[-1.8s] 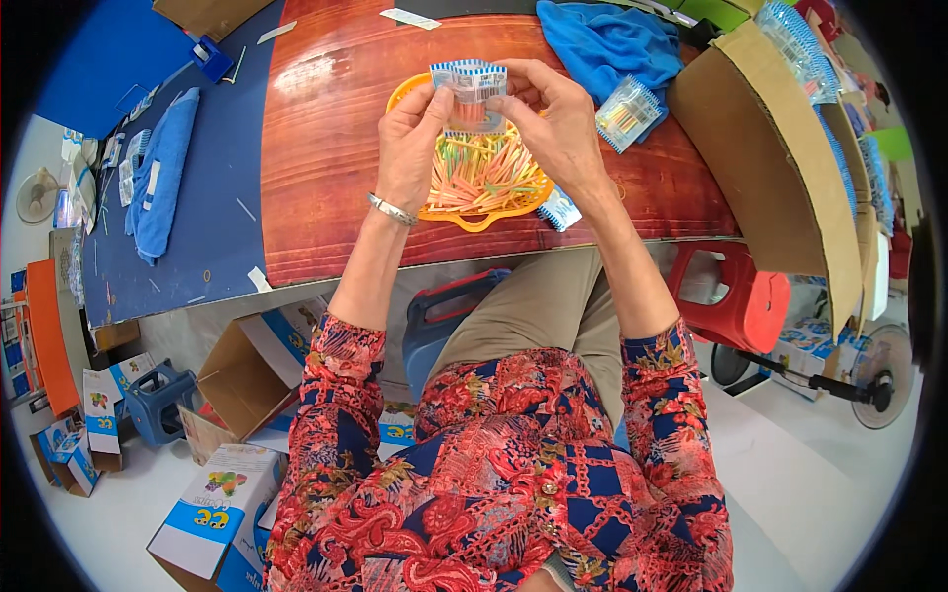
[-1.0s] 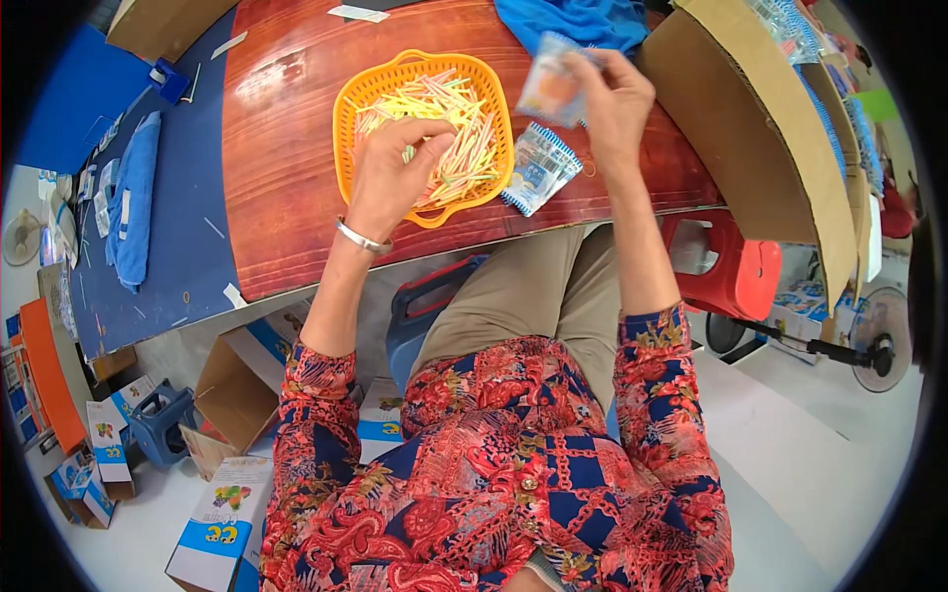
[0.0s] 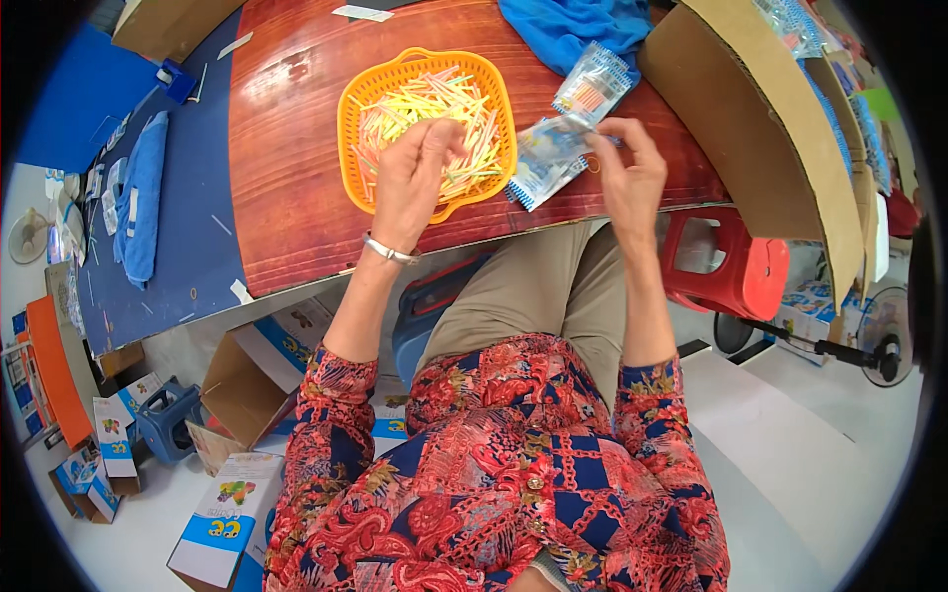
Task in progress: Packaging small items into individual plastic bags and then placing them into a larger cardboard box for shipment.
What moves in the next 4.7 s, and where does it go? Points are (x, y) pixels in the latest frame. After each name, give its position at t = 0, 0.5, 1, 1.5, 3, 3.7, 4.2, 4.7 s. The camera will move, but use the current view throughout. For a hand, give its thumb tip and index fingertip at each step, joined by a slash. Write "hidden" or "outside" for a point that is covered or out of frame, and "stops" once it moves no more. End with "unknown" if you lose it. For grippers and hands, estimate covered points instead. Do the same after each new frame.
clear plastic bag with blue-striped edges: (552, 148) (459, 166) (388, 167) (365, 159) (369, 185) (388, 184) (402, 184) (376, 148)
bunch of thin pastel sticks: hidden hidden hidden hidden (416, 120) (409, 113) (397, 102) (435, 127)
left hand: (450, 124)/(460, 140) (439, 146)/(443, 151) (375, 151)/(391, 159) (346, 137)/(353, 130) (415, 94)/(433, 92) (410, 90)/(425, 85) (411, 97)/(428, 88) (454, 136)/(462, 140)
right hand: (592, 139)/(598, 127) (482, 152)/(482, 143) (465, 139)/(467, 140) (469, 152)/(465, 149) (444, 127)/(436, 103) (448, 139)/(448, 85) (425, 132)/(430, 65) (438, 103)/(424, 99)

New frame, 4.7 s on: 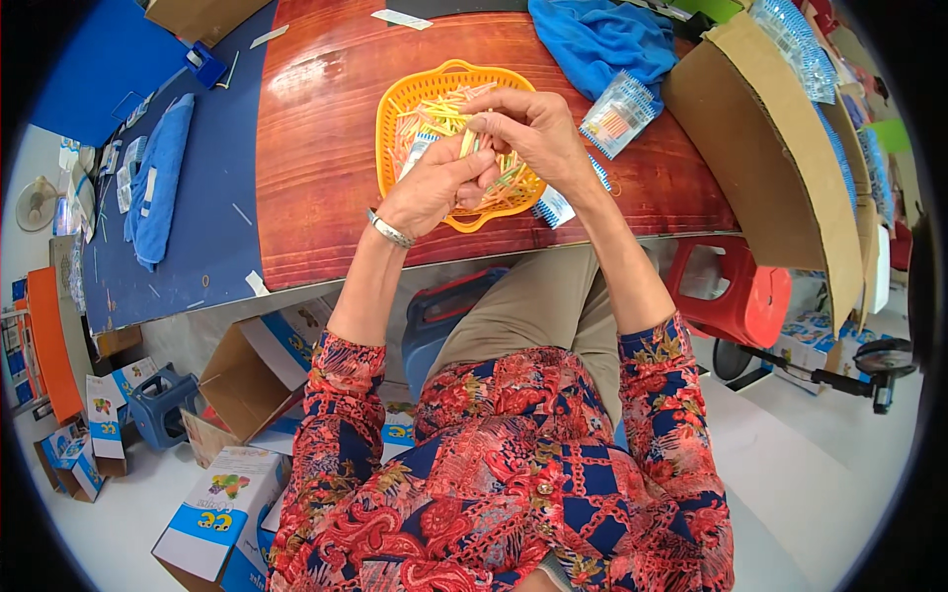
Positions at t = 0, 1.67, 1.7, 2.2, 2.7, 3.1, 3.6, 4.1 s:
clear plastic bag with blue-striped edges: (419, 154) (445, 159) (445, 158) (417, 158) (415, 133) (411, 138) (411, 153) (435, 139)
bunch of thin pastel sticks: (474, 141) (416, 142) (415, 140) hidden hidden hidden (474, 119) (529, 129)
left hand: (491, 151)/(498, 155) (432, 129)/(437, 125) (432, 128)/(438, 124) (443, 138)/(456, 137) (436, 126)/(449, 130) (457, 153)/(457, 128) (469, 175)/(452, 117) (446, 149)/(434, 99)
right hand: (479, 118)/(465, 112) (495, 154)/(489, 142) (494, 149)/(490, 138) (460, 157)/(463, 153) (475, 139)/(481, 124) (461, 162)/(448, 142) (469, 155)/(469, 154) (534, 123)/(534, 118)

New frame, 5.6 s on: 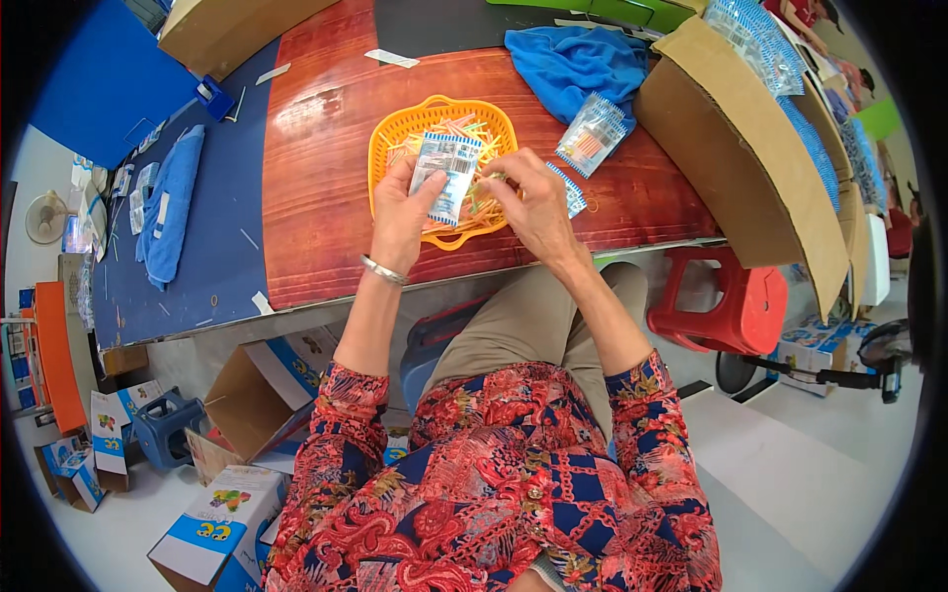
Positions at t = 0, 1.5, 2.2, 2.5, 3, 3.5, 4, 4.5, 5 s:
clear plastic bag with blue-striped edges: (444, 176) (466, 174) (590, 136) (580, 153) stops
clear plastic bag with blue-striped edges: (561, 194) (561, 194) (561, 194) (561, 194) (548, 205) (542, 212) (431, 214) (381, 192) (384, 190)
bunch of thin pastel sticks: (490, 181) (468, 184) (588, 141) (577, 158) stops
left hand: (442, 167)/(444, 156) (440, 152)/(466, 152) (447, 168)/(450, 170) (447, 186)/(446, 181) (476, 188)/(474, 182) (538, 200)/(530, 183) (434, 190)/(442, 197) (375, 179)/(384, 182) (379, 180)/(381, 183)
right hand: (490, 181)/(491, 172) (486, 149)/(487, 131) (607, 116)/(609, 111) (587, 149)/(597, 138) (574, 187)/(580, 178) (565, 184)/(566, 174) (450, 177)/(456, 177) (456, 205)/(439, 182) (450, 195)/(442, 189)

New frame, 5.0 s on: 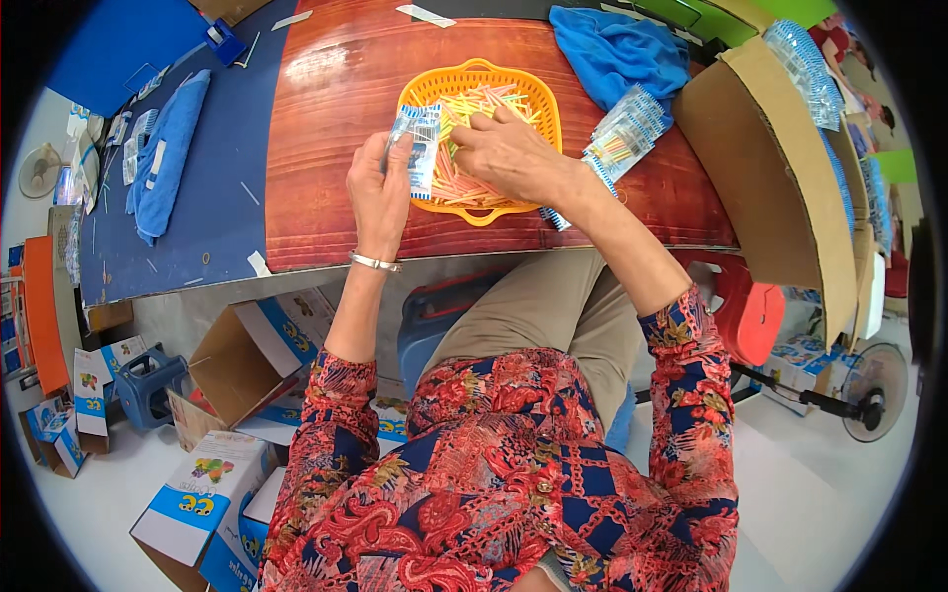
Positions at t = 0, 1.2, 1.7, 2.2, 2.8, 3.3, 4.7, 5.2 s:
clear plastic bag with blue-striped edges: (416, 151) (487, 182) (477, 189) (504, 177) (480, 179) (484, 159) (525, 159) (619, 149)
bunch of thin pastel sticks: hidden (488, 102) (490, 111) (497, 119) (521, 116) (541, 114) (522, 165) (614, 153)
left hand: (405, 139)/(406, 143) (494, 128)/(504, 101) (495, 124)/(499, 140) (503, 137)/(486, 88) (466, 174)/(448, 135) (479, 143)/(472, 138) (503, 133)/(517, 130) (504, 149)/(507, 141)
right hand: (477, 164)/(470, 156) (510, 133)/(516, 124) (502, 105)/(499, 79) (503, 120)/(498, 106) (519, 116)/(521, 112) (554, 111)/(555, 103) (543, 134)/(544, 120) (638, 129)/(643, 122)

